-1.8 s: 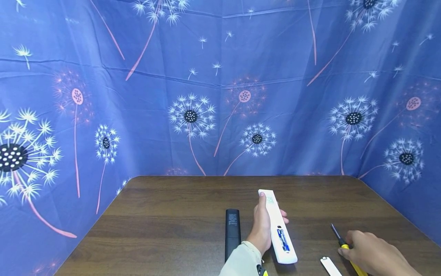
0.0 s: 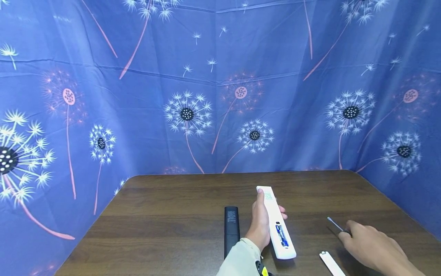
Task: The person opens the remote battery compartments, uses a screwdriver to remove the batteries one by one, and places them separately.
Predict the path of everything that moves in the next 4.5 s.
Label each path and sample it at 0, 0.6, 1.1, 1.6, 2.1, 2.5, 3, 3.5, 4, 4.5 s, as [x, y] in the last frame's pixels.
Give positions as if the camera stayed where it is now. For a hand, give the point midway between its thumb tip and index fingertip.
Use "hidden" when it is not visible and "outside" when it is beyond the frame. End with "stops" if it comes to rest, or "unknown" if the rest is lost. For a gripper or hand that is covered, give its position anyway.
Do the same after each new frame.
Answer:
yellow-handled screwdriver: [351, 237] [347, 234] [338, 233] [327, 238] [319, 246] [316, 248] [316, 248] [314, 243] stops
right hand: [352, 238] [345, 234] [338, 235] [320, 240] [312, 248] [311, 252] [308, 250] [307, 245] [310, 248] [309, 250]

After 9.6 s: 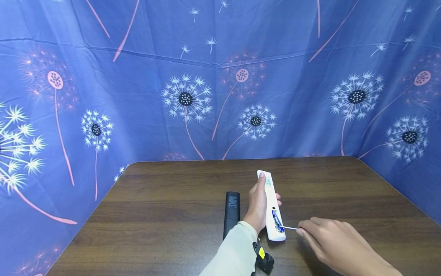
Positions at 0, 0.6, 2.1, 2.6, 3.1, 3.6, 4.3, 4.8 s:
yellow-handled screwdriver: [311, 232] [311, 232] [304, 217] [304, 219] [304, 218] stops
blue battery: [279, 220] [280, 223] [288, 237] [340, 270] stops
right hand: [305, 236] [305, 235] [305, 221] [305, 223] [304, 222] [301, 218] stops

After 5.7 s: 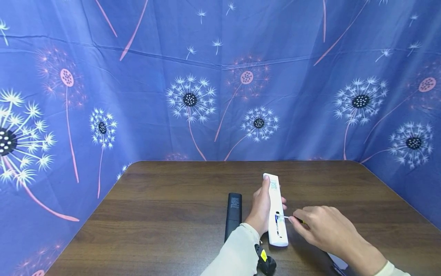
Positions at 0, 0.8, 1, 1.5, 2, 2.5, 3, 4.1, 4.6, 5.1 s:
yellow-handled screwdriver: [302, 221] [303, 225] [303, 220] [302, 218] [300, 216] [301, 218] [303, 219] [304, 219] [307, 221] [315, 226]
right hand: [299, 223] [299, 228] [302, 224] [299, 220] [298, 220] [299, 221] [302, 223] [306, 223] [305, 226] [311, 230]

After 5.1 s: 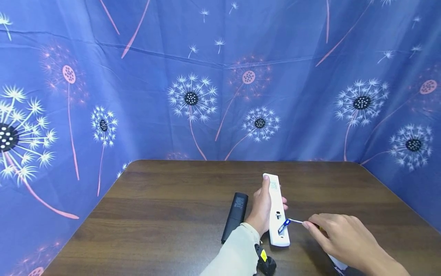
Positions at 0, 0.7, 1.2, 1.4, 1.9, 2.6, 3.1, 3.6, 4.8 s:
yellow-handled screwdriver: [315, 226] [319, 227] [322, 230] [322, 230] [325, 231] [326, 233] [327, 230] [325, 227] [334, 211]
blue battery: [284, 226] [286, 227] [289, 228] [289, 228] [290, 228] [298, 245] [325, 252] stops
right hand: [312, 230] [315, 232] [320, 235] [320, 234] [322, 236] [322, 237] [324, 234] [322, 231] [329, 213]

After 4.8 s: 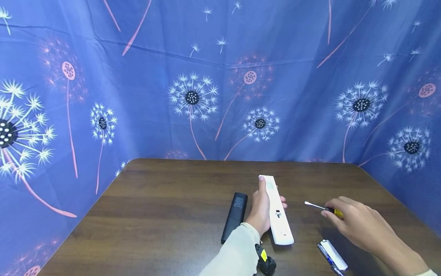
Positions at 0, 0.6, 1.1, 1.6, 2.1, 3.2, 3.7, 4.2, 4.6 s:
yellow-handled screwdriver: [334, 212] [347, 213] [354, 214] [362, 217] [366, 216] hidden [370, 234] stops
right hand: [330, 214] [342, 215] [350, 215] [358, 218] [363, 216] unknown

